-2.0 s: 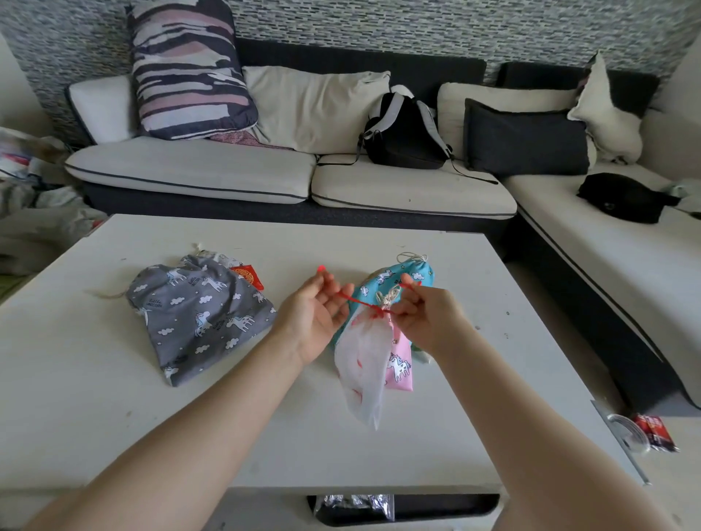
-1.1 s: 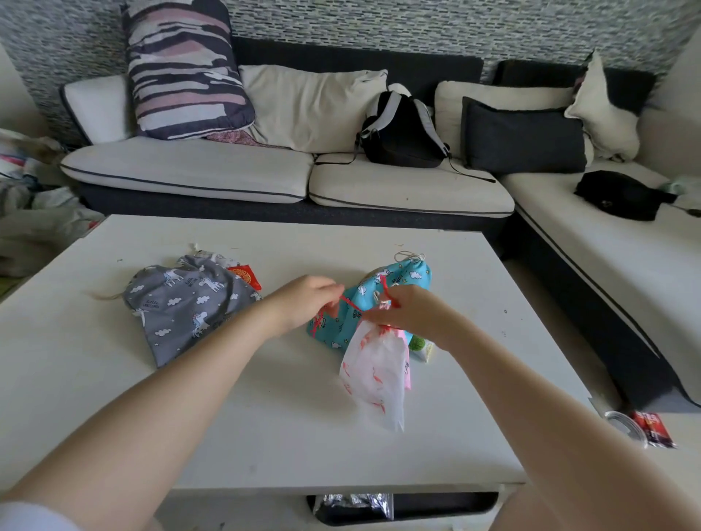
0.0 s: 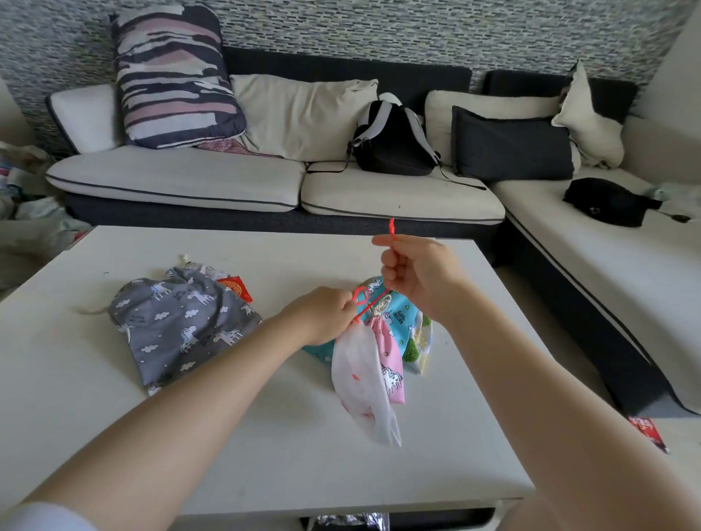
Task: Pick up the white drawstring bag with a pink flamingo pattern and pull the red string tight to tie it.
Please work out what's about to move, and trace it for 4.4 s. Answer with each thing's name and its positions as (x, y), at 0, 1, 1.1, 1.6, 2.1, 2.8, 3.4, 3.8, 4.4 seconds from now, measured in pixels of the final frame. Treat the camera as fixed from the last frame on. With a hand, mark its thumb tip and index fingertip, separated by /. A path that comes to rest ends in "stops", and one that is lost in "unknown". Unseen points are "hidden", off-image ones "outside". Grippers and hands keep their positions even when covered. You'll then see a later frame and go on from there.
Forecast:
white flamingo drawstring bag: (361, 378) (359, 365) (347, 367) (348, 383) (367, 391) (340, 387) (335, 392) (324, 382) (342, 361)
left hand: (353, 295)/(341, 317) (350, 300)/(355, 316) (351, 304)/(347, 323) (348, 301)/(358, 316) (355, 316)/(353, 320) (352, 303)/(352, 293) (322, 313)/(311, 313) (304, 310)/(305, 319) (333, 295)/(337, 293)
right hand: (389, 247)/(373, 244) (348, 309)/(339, 286) (347, 312)/(339, 290) (365, 305)/(359, 297) (364, 306)/(365, 306) (361, 306)/(355, 310) (385, 331)/(360, 328) (368, 334)/(351, 344) (368, 308)/(380, 313)

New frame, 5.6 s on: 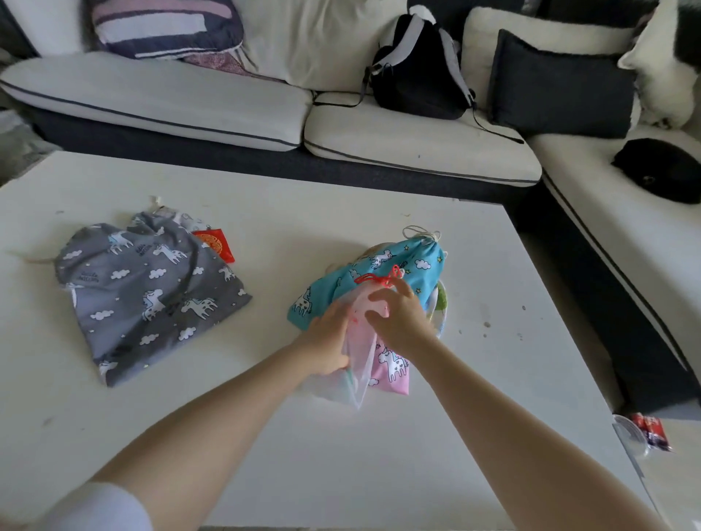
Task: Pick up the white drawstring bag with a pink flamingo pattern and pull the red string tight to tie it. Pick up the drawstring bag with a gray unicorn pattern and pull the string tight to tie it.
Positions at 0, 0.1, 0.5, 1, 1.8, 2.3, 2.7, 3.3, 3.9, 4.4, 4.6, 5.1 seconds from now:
white flamingo drawstring bag: (353, 348) (329, 353) outside stops
gray unicorn drawstring bag: (148, 290) (148, 290) (146, 285) (229, 299) (286, 293) (341, 330) (336, 331) (337, 364) (328, 365) (320, 378) (322, 375) (317, 389)
left hand: (350, 357)/(361, 294) (353, 343)/(361, 306) (217, 323)/(199, 292) (268, 359)/(287, 340) (279, 222)/(295, 237) (338, 224)/(364, 222) (298, 242)/(333, 230) (339, 189)/(333, 220) (190, 160)/(183, 207) (243, 216)/(248, 240) (274, 246)/(276, 245) (335, 137)/(348, 180)
right hand: (369, 309)/(366, 294) (360, 297)/(357, 284) (282, 294)/(273, 291) (262, 300)/(284, 297) (332, 224)/(305, 225) (374, 248)/(370, 262) (395, 251)/(394, 272) (409, 237)/(418, 253) (530, 204)/(530, 248) (476, 243)/(462, 255) (462, 249)/(463, 262) (365, 208)/(360, 226)

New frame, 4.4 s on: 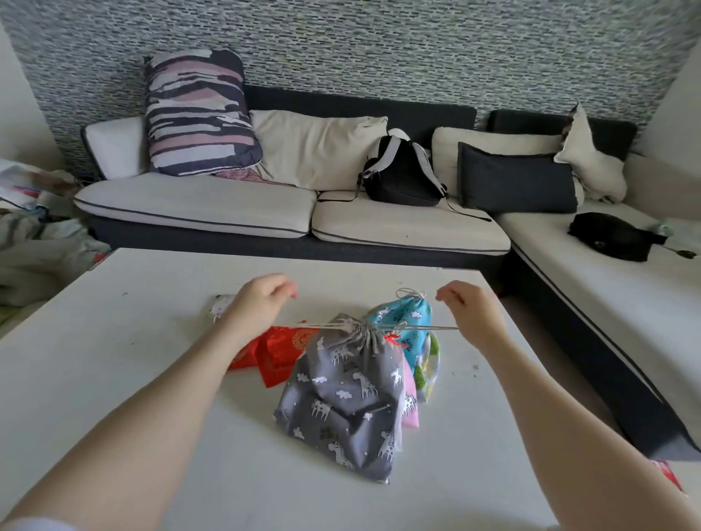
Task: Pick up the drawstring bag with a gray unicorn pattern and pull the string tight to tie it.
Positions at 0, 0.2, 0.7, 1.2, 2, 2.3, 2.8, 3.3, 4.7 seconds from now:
gray unicorn drawstring bag: (345, 394) (346, 393) (347, 385) (348, 388) (351, 411) (347, 408) (347, 402) (344, 398) (348, 415)
left hand: (291, 281)/(294, 297) (311, 299)/(311, 300) (353, 234)/(361, 254) (368, 216)/(372, 213) (395, 341)/(393, 349) (374, 306)/(384, 334) (358, 299)/(366, 318) (358, 318)/(366, 310) (379, 303)/(362, 304)
right hand: (445, 291)/(438, 300) (436, 296)/(439, 306) (370, 270)/(368, 281) (368, 234)/(361, 254) (366, 209)/(356, 196) (343, 282)/(337, 297) (362, 281)/(376, 313) (352, 322)/(348, 313) (361, 325)/(361, 318)

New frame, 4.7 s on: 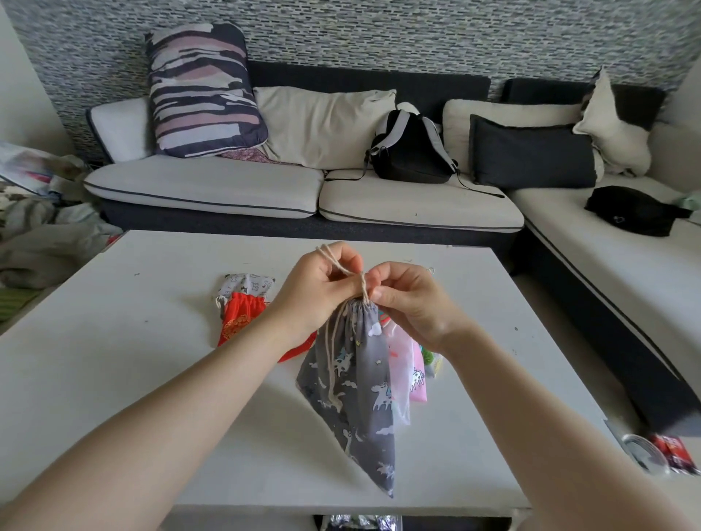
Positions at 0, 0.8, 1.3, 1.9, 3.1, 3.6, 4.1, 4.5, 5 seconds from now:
gray unicorn drawstring bag: (353, 385) (353, 390) (346, 374) (322, 381) (363, 362) (366, 357) (365, 362) (362, 367) (359, 383)
left hand: (384, 274)/(366, 276) (362, 281)/(373, 280) (357, 276)/(370, 281) (347, 268)/(372, 269) (379, 282)/(358, 266) (356, 271)/(351, 268) (379, 278)/(368, 289) (349, 273)/(332, 286) (374, 232)/(396, 250)
right hand: (366, 297)/(365, 289) (416, 250)/(397, 259) (438, 231)/(429, 276) (363, 306)/(340, 264) (419, 221)/(412, 234) (428, 209)/(425, 226) (418, 219)/(413, 234) (423, 243)/(424, 252) (368, 266)/(366, 278)

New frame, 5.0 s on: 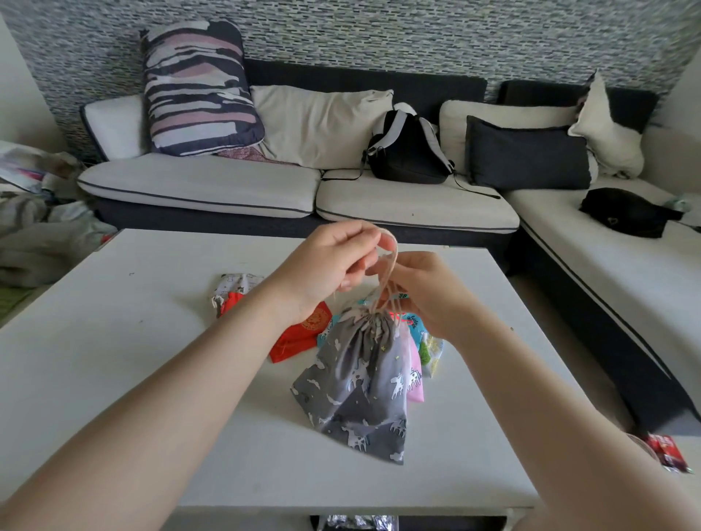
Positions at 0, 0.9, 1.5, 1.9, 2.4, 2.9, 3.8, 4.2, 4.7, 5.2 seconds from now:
gray unicorn drawstring bag: (357, 383) (363, 372) (358, 339) (363, 332) (356, 296) (357, 303) (356, 320) (348, 315) (349, 308) (365, 313)
left hand: (373, 233)/(395, 250) (393, 269)/(401, 285) (347, 243)/(347, 257) (369, 255)/(357, 275) (366, 244)/(361, 263) (360, 245)/(366, 264) (357, 253)/(355, 248) (373, 256)/(359, 249) (303, 263)/(305, 258) (351, 260)/(365, 254)
right hand: (367, 267)/(364, 279) (388, 229)/(381, 257) (392, 266)/(385, 246) (377, 182)/(382, 205) (369, 240)/(355, 233) (363, 256)/(358, 241) (369, 259)/(373, 263) (371, 251)/(372, 256) (398, 275)/(401, 261) (420, 258)/(409, 243)

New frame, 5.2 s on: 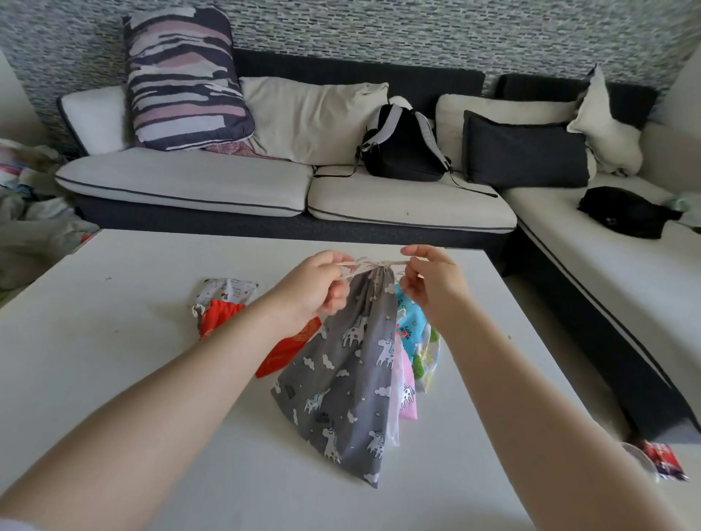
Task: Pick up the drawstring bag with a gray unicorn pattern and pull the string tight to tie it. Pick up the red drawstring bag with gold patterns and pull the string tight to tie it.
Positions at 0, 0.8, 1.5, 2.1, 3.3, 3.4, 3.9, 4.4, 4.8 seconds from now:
gray unicorn drawstring bag: (344, 372) (380, 324) (380, 431) stops
red drawstring bag with gold pattern: (296, 338) (296, 338) (308, 311) (334, 328) (368, 310) (376, 314) (361, 361) (368, 360) (389, 354)
left hand: (339, 273)/(355, 266) (363, 374)/(361, 337) (293, 321)/(290, 328) (334, 302)/(332, 305) (311, 275)/(314, 288) (298, 277)/(298, 290) (327, 261)/(340, 275) (364, 261)/(374, 278) (396, 306)/(400, 324)
right hand: (415, 269)/(403, 254) (400, 340)/(383, 318) (331, 320)/(320, 305) (350, 302)/(349, 297) (443, 279)/(442, 311) (450, 284)/(450, 309) (402, 300)/(404, 322) (372, 308)/(369, 321) (384, 295)/(376, 306)

